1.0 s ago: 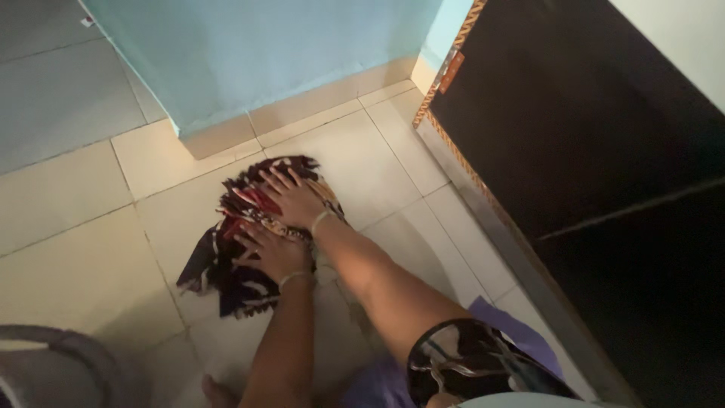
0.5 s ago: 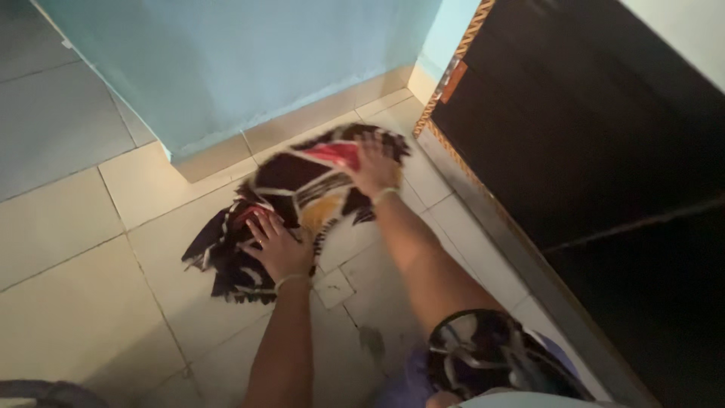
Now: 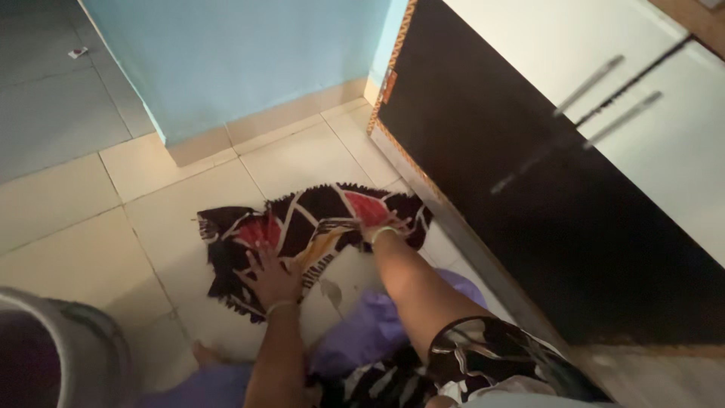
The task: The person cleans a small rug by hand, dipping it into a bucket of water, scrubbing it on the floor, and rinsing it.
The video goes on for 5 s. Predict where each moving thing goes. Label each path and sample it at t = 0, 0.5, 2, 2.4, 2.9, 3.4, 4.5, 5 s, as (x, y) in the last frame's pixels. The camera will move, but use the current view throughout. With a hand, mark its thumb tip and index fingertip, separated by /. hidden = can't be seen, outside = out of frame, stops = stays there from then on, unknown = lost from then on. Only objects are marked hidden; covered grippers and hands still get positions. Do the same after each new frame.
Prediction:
small dark patterned rug: (304, 236) (272, 250) (338, 252) (329, 235) (285, 237) (325, 226) (322, 230) (248, 252)
left hand: (293, 261)/(265, 242) (287, 268)/(259, 252) (339, 266)/(317, 238) (337, 264)/(315, 240) (329, 262)/(308, 247) (334, 263)/(311, 243) stops
right hand: (356, 218)/(385, 205) (281, 252)/(291, 214) (422, 248)/(446, 239) (343, 187)/(361, 159) (262, 235)/(250, 200) (363, 184)/(393, 160) (318, 174)/(332, 162) (227, 273)/(198, 245)

